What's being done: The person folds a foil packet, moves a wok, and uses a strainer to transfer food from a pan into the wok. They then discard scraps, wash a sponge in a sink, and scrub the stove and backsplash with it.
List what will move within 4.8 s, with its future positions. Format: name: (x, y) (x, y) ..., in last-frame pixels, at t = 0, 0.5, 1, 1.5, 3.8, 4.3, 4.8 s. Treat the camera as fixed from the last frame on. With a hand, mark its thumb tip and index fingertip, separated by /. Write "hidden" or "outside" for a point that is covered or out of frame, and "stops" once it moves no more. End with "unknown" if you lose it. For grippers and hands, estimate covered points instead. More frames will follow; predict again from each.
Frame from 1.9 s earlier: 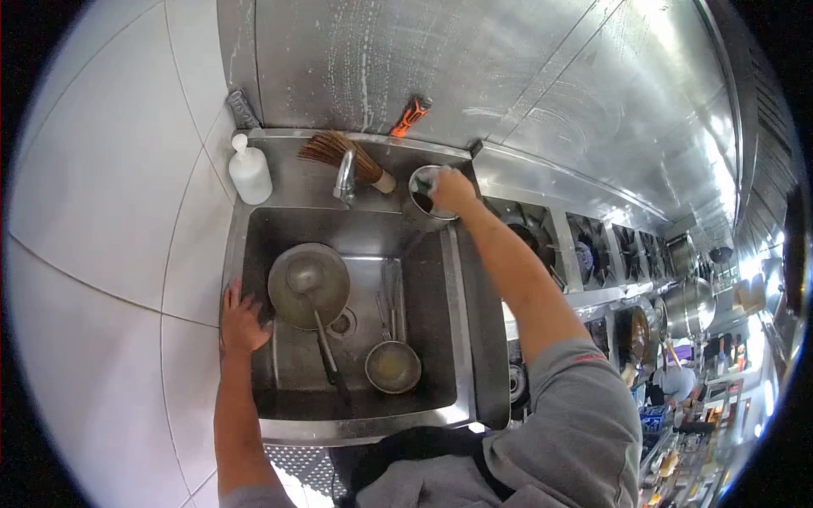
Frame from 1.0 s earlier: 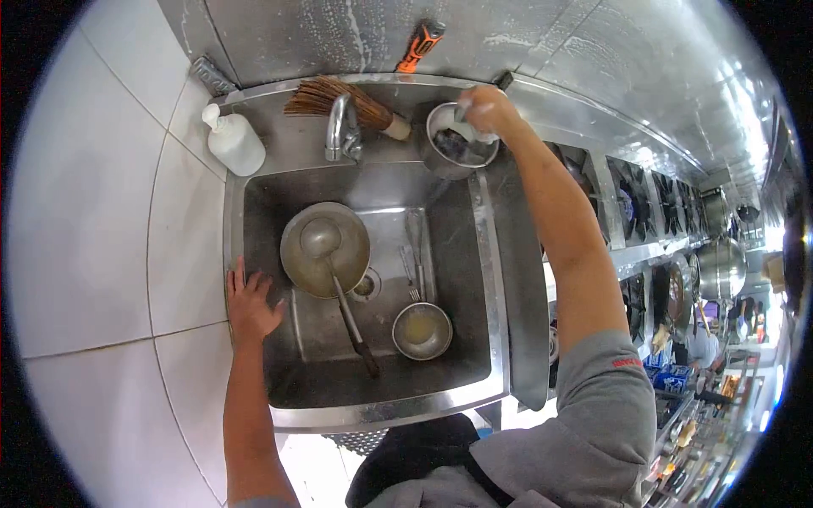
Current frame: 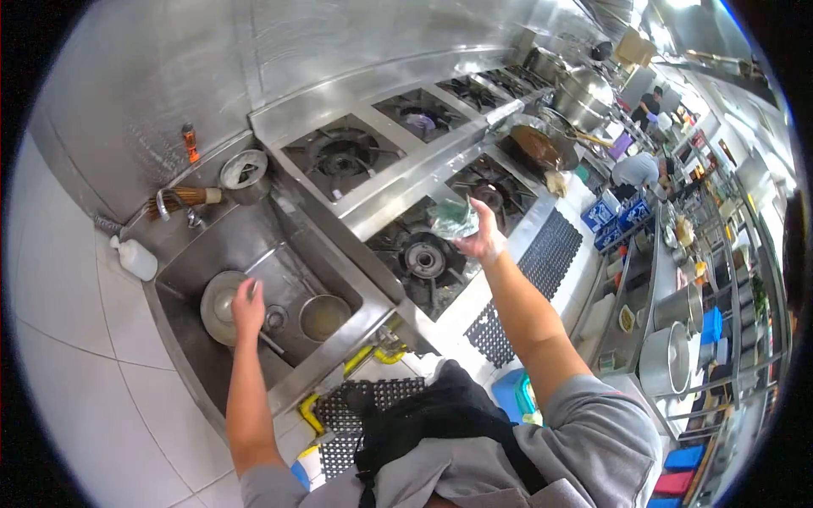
green scouring pad: (451, 218) (519, 215) (525, 174) (422, 7) (409, 5) (384, 20) outside
left hand: (258, 284)/(252, 280) (371, 222)/(341, 227) (379, 243)/(368, 255) (357, 229)/(358, 252) (344, 207)/(350, 218) (331, 235)/(336, 251) unknown
right hand: (470, 197)/(449, 198) (535, 201)/(517, 200) (533, 160)/(519, 160) outside (408, 14)/(407, 1) (392, 27)/(384, 22) unknown

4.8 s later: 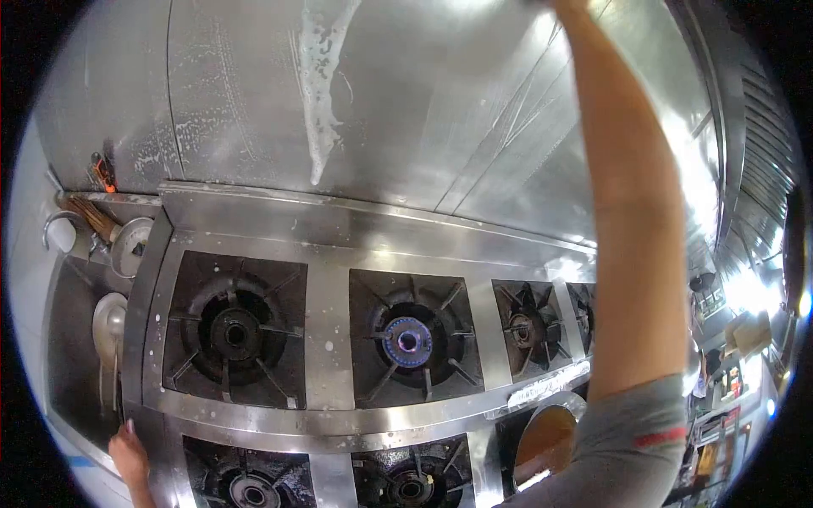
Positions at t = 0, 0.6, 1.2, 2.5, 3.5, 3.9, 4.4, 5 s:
green scouring pad: (482, 43) outside (363, 188) (228, 163) outside (384, 63) (492, 63) (440, 204)

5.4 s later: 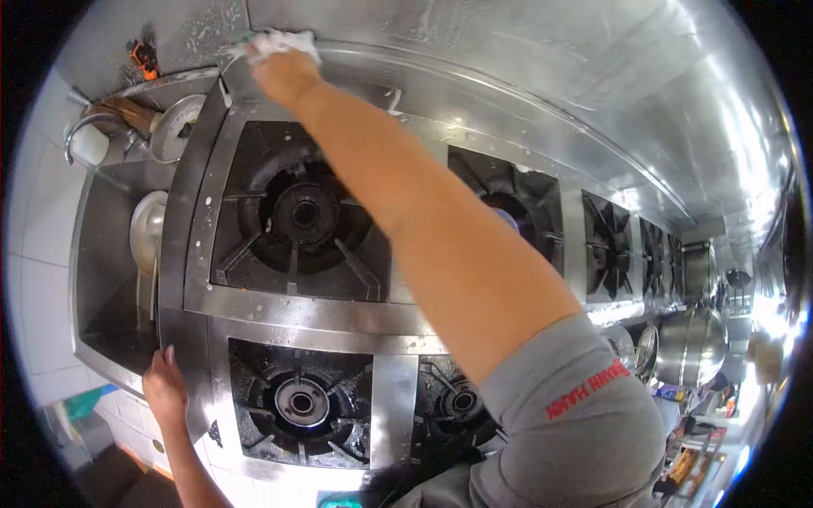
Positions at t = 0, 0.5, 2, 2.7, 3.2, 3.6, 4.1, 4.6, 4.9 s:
green scouring pad: (271, 44) (656, 273) outside outside outside outside outside stops
stove gas valve knob: hidden hidden outside outside (434, 504) (429, 505) (435, 493) (489, 482) (494, 482)
left hand: (167, 350)/(166, 365) (189, 377)/(179, 381) (433, 456)/(434, 451) (420, 458)/(435, 449) (427, 447)/(430, 441) (424, 446)/(430, 450) (417, 440)/(427, 433) (479, 437)/(487, 438) (477, 439)/(483, 436)
right hand: (267, 63)/(263, 47) (675, 261)/(664, 245) outside outside outside outside outside stops

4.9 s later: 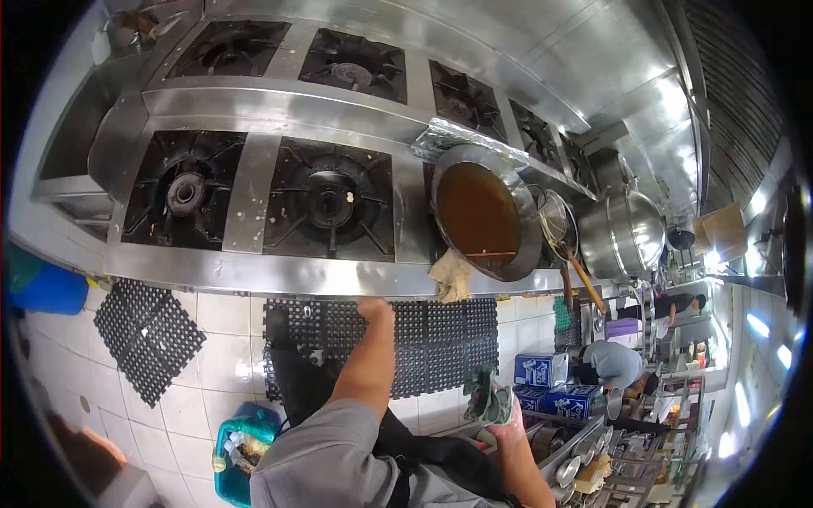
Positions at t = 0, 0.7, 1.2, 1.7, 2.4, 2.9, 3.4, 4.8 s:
green scouring pad: (489, 399) (440, 280) (368, 29) (410, 36) (232, 11) (282, 39) (270, 73) (166, 31)
stove gas valve knob: (372, 302) (331, 337) hidden hidden hidden hidden hidden hidden
left hand: (363, 288)/(371, 290) (127, 303)/(137, 300) (97, 106)/(97, 114) (115, 106)/(111, 117) (113, 109)/(112, 119) (111, 108)/(108, 116) (112, 111)/(110, 118) (32, 243)/(35, 244)
right hand: (497, 381)/(485, 377) (498, 262)/(445, 245) (390, 24)/(383, 25) (404, 39)/(408, 39) (237, 13)/(236, 15) (278, 51)/(275, 48) (284, 56)/(279, 61) (163, 35)/(166, 33)

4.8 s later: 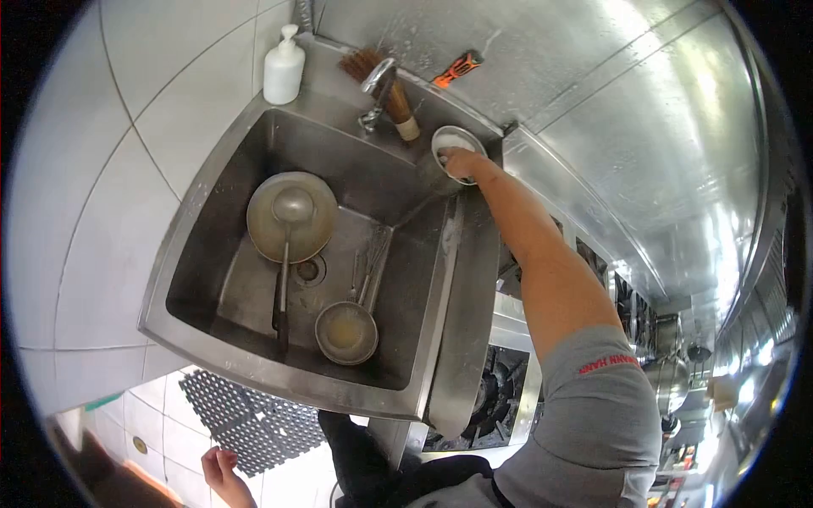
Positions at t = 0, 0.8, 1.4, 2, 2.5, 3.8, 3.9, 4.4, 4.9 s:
green scouring pad: (446, 156) (580, 228) (556, 165) (547, 154) (548, 154) (524, 307) (549, 316) (577, 309) (550, 209)
chrome gooseneck faucet: (380, 76) (380, 76) (380, 76) (380, 76) (401, 71) (438, 80) stops
left hand: (217, 448)/(220, 445) (463, 237)/(445, 229) (384, 109)/(352, 95) (375, 127)/(360, 116) (417, 85)/(419, 92) (496, 337)/(497, 307) (493, 351)/(490, 331) (487, 381)/(475, 390) (478, 379)/(475, 391)
right hand: (447, 165)/(440, 153) (586, 226)/(583, 221) (553, 174)/(558, 155) (544, 167)/(545, 143) (548, 169)/(546, 145) (521, 324)/(513, 311) (545, 331)/(538, 320) (572, 322)/(568, 309) (553, 213)/(551, 203)

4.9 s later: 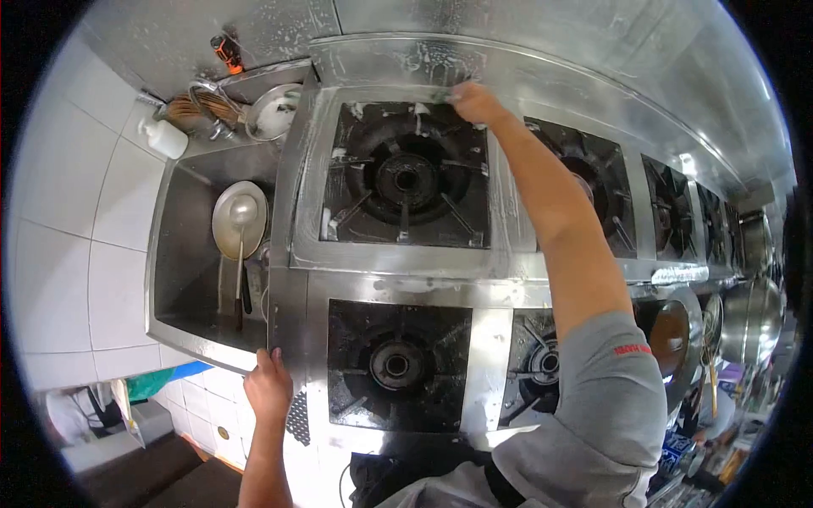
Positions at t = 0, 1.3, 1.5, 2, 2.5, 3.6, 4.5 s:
green scouring pad: (446, 97) (351, 48) (428, 51) (437, 45) (432, 46) (579, 81) (617, 120)
chrome gooseneck faucet: (199, 86) (199, 86) (199, 86) (191, 93) hidden (191, 105) (191, 105)
left hand: (275, 352)/(270, 366) (275, 353)/(270, 365) (261, 333)/(264, 345) (202, 84)/(212, 87) (186, 114)/(190, 119) (284, 338)/(270, 332) (279, 317)/(270, 316)
right hand: (450, 101)/(447, 89) (351, 54)/(335, 35) (432, 55)/(409, 30) (448, 55)/(415, 30) (445, 55)/(413, 31) (576, 80)/(572, 59) (646, 101)/(639, 128)

